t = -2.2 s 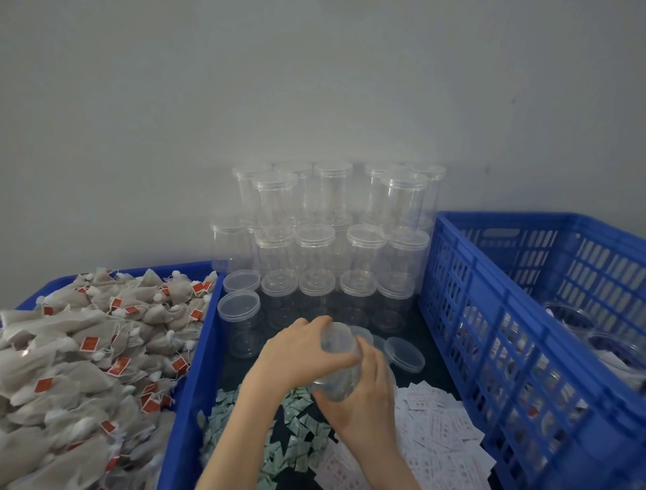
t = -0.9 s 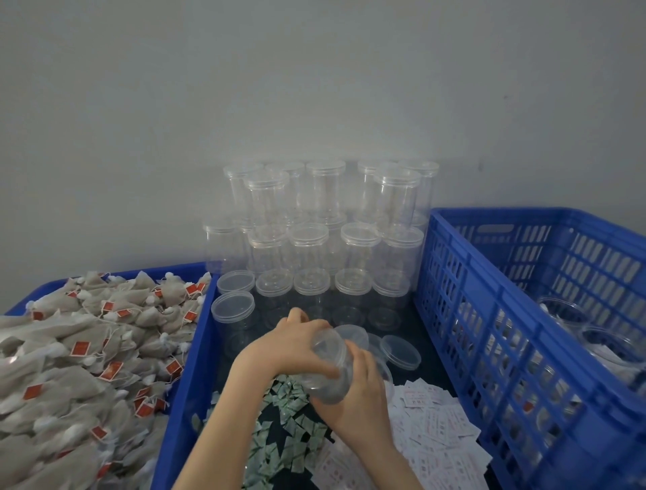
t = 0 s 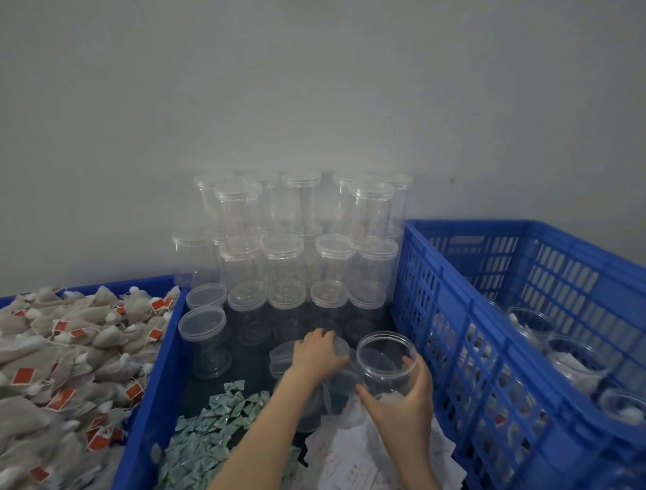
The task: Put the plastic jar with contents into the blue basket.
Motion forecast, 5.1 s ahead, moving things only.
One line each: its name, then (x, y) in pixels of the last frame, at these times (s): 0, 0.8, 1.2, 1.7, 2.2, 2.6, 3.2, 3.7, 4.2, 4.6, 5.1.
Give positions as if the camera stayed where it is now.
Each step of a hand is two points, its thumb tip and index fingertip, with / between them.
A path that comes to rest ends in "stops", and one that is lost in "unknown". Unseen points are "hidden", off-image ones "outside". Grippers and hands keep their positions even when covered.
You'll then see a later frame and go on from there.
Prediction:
clear plastic jar: (387, 372) (248, 371) (183, 393) (186, 398) (183, 403) (174, 412) (186, 410) (198, 397) (203, 398) (193, 403) (202, 397)
translucent round jar lid: (333, 353) (318, 356) stops
white cloth bag: hidden hidden hidden hidden (96, 408) (105, 352) (183, 419) (197, 424) (201, 424) (189, 429) (192, 429)
white cloth bag: hidden hidden hidden hidden hidden hidden hidden hidden (118, 380) (166, 349) (220, 420)
left hand: (349, 353)/(332, 331) (200, 311)/(195, 315) (115, 434)/(120, 414) (108, 430)/(120, 404) (88, 391)/(95, 391) (88, 326)/(107, 321) (188, 386)/(202, 372) (122, 451)/(131, 446) (117, 360)/(119, 358) (162, 325)/(167, 322) (163, 337)/(174, 333)
right hand: (350, 390)/(402, 348) (209, 416)/(259, 339) (146, 443)/(198, 354) (151, 450)/(202, 358) (146, 456)/(198, 363) (137, 466)/(186, 374) (147, 458)/(196, 365) (164, 448)/(214, 360) (167, 449)/(219, 361) (154, 455)/(207, 367) (160, 453)/(216, 361)

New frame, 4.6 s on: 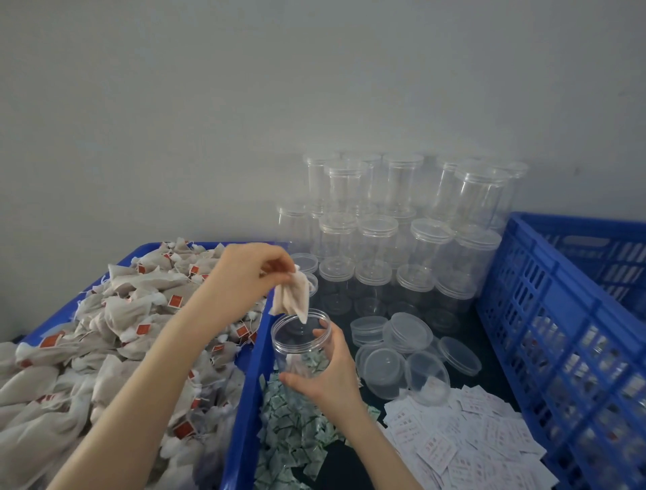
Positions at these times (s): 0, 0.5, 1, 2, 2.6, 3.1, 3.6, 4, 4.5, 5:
clear plastic jar: (302, 346) (311, 342) (309, 344) (307, 347) (320, 346) (318, 342) (317, 342) (320, 344) (314, 349) (323, 352)
white cloth bag: (292, 295) (325, 364) (324, 366) (322, 368) hidden hidden hidden hidden hidden hidden
white cloth bag: hidden hidden hidden (266, 287) (329, 344) stops
white cloth bag: hidden hidden hidden hidden hidden hidden hidden hidden (313, 309) (322, 359)
left hand: (290, 275)/(295, 273) (282, 287)/(290, 286) (186, 320)/(194, 304) (260, 268)/(264, 269) (317, 329)/(328, 339) (237, 310)/(245, 294) (236, 318)/(235, 305) (253, 307)/(251, 294) (322, 310)/(330, 303) (328, 346)/(332, 356)
right hand: (273, 378)/(312, 319) (281, 376)/(321, 316) (281, 379)/(321, 317) (280, 379)/(319, 322) (284, 375)/(325, 317) (287, 378)/(327, 318) (287, 377)/(328, 318) (291, 377)/(331, 318) (285, 379)/(325, 322) (292, 382)/(327, 321)

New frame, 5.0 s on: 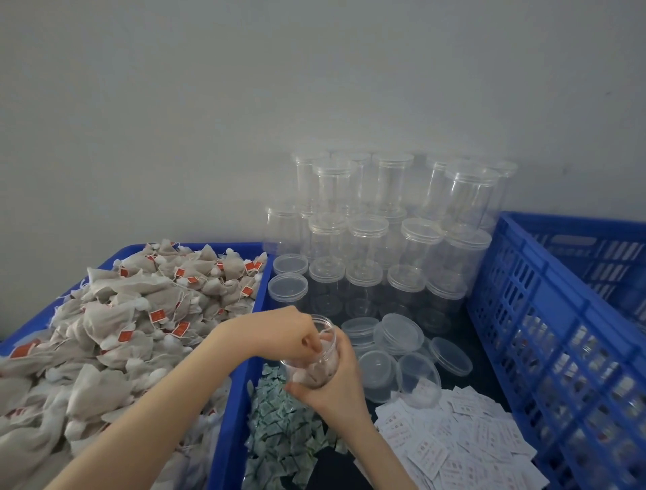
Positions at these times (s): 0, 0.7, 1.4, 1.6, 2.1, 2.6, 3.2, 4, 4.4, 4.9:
clear plastic jar: (312, 357) (309, 352) (313, 348) (313, 347) (315, 344) (335, 348) (363, 358) (375, 396) (376, 403) (382, 408)
white cloth bag: hidden hidden hidden hidden (267, 263) (335, 343) (360, 359) (370, 395) (371, 403) (377, 407)
small green packet: hidden hidden hidden hidden hidden hidden hidden hidden (314, 380) (338, 373)
left hand: (316, 351)/(321, 360) (247, 315)/(249, 315) (238, 315)/(239, 309) (240, 315)/(239, 314) (260, 249)/(261, 246) (328, 330)/(343, 324) (310, 308)/(321, 298) (313, 389)/(320, 384) (321, 376)/(321, 368) (363, 357)/(358, 359)
right hand: (280, 389)/(316, 324) (284, 387)/(318, 325) (283, 385)/(324, 320) (286, 383)/(323, 320) (286, 381)/(324, 321) (303, 379)/(341, 325) (329, 395)/(367, 340) (341, 439)/(382, 375) (341, 441)/(383, 381) (350, 439)/(388, 384)

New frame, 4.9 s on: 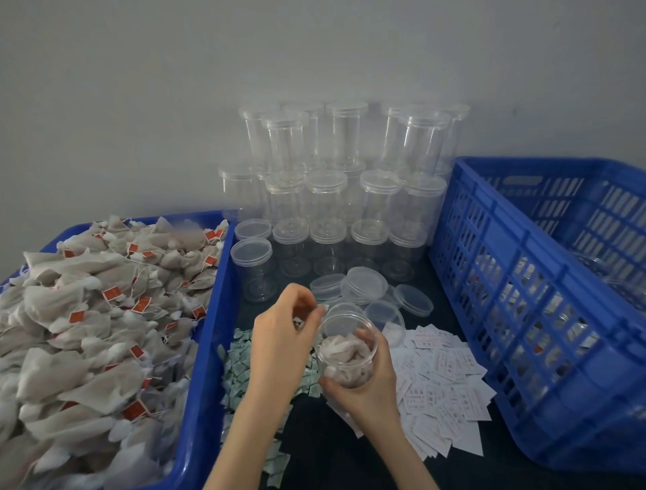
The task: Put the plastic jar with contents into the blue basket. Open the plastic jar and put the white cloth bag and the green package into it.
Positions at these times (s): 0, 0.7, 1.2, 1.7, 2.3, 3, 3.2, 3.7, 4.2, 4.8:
clear plastic jar: (347, 352) (393, 338) (434, 335) (439, 334) (422, 339) (400, 326) (397, 326) (510, 160) (587, 232) (569, 247)
white cloth bag: (342, 351) (388, 339) (427, 336) (432, 335) hidden hidden hidden hidden hidden hidden
small green packet: (300, 323) (405, 363) (444, 363) (449, 364) (431, 367) (414, 352) (444, 308) (526, 187) hidden hidden
white paper slip: hidden hidden (377, 376) (379, 370) (422, 338) (396, 326) (399, 336) hidden hidden hidden
left hand: (324, 306)/(317, 308) (363, 370)/(366, 362) (376, 368)/(379, 362) (381, 361)/(375, 365) (410, 325)/(412, 328) (407, 360)/(383, 286) (406, 367)/(385, 292) (383, 347)/(398, 330) (382, 365)/(396, 355) (381, 366)/(396, 355)
right hand: (319, 382)/(352, 329) (359, 371)/(399, 319) (392, 365)/(442, 317) (398, 365)/(452, 318) (378, 372)/(422, 319) (385, 371)/(405, 299) (367, 358)/(400, 275) (493, 129)/(551, 91) (557, 205)/(598, 203) (533, 254)/(547, 220)

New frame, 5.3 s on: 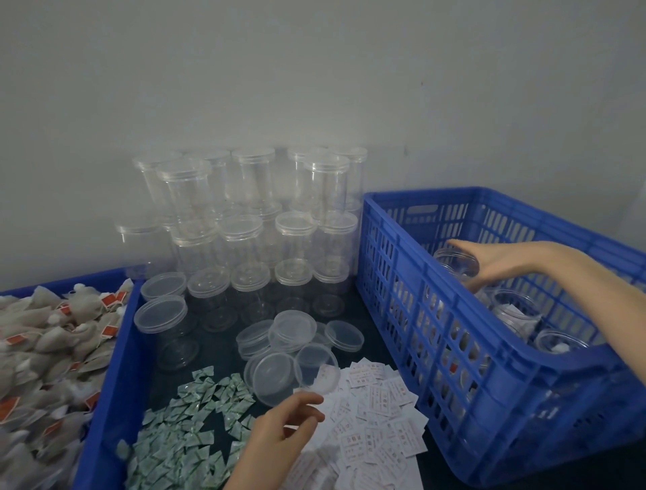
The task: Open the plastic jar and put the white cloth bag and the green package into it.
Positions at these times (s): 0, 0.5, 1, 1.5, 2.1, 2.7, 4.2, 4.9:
clear plastic jar: (456, 276) (434, 281) stops
clear plastic jar: (171, 340) (171, 340) (171, 340) (166, 341) (173, 341) (224, 346) (270, 353) (266, 362)
translucent round jar lid: (160, 313) (160, 313) (160, 313) (158, 314) (165, 313) (217, 317) (259, 329) (255, 338)
left hand: (310, 423)/(322, 407) (265, 389)/(272, 368) (170, 335)/(156, 307) (191, 323)/(144, 314) (190, 319)/(147, 301) (243, 344)/(211, 283) (293, 351)/(256, 279) (291, 346)/(244, 285)
right hand: (451, 298)/(444, 240) (367, 232)/(353, 203) (230, 361)/(223, 337) (227, 390)/(223, 368) (231, 400)/(227, 380) (216, 385)/(254, 298) (241, 368)/(274, 304) (230, 383)/(267, 313)

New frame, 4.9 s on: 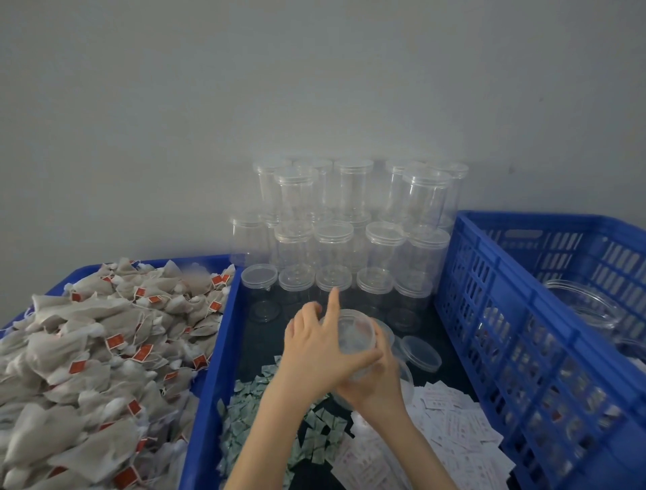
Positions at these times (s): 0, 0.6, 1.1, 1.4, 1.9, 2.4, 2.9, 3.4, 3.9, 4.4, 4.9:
clear plastic jar: (353, 360) (359, 368) (373, 356) (387, 357) (379, 364) (348, 364) (293, 359) (271, 369) (268, 374) (265, 373) (250, 374)
translucent round jar lid: (349, 334) (355, 344) (329, 299) (322, 321) (296, 338) stops
white cloth bag: hidden hidden hidden hidden hidden hidden hidden hidden hidden (179, 309) (198, 288)
left hand: (383, 349)/(341, 284) (379, 376)/(369, 303) (352, 304)/(310, 271) (343, 321)/(309, 311) (313, 341)/(288, 330) (299, 326)/(288, 318) (201, 327)/(203, 313) (201, 360)/(203, 360) (188, 350)/(185, 347) (176, 332)/(177, 329) (197, 263)/(209, 265)
right hand: (317, 372)/(355, 314) (327, 383)/(352, 326) (344, 375)/(384, 324) (358, 379)/(399, 327) (350, 391)/(387, 334) (321, 392)/(355, 333) (261, 393)/(300, 326) (244, 403)/(282, 333) (237, 409)/(276, 338) (236, 408)/(272, 338) (219, 410)/(258, 339)

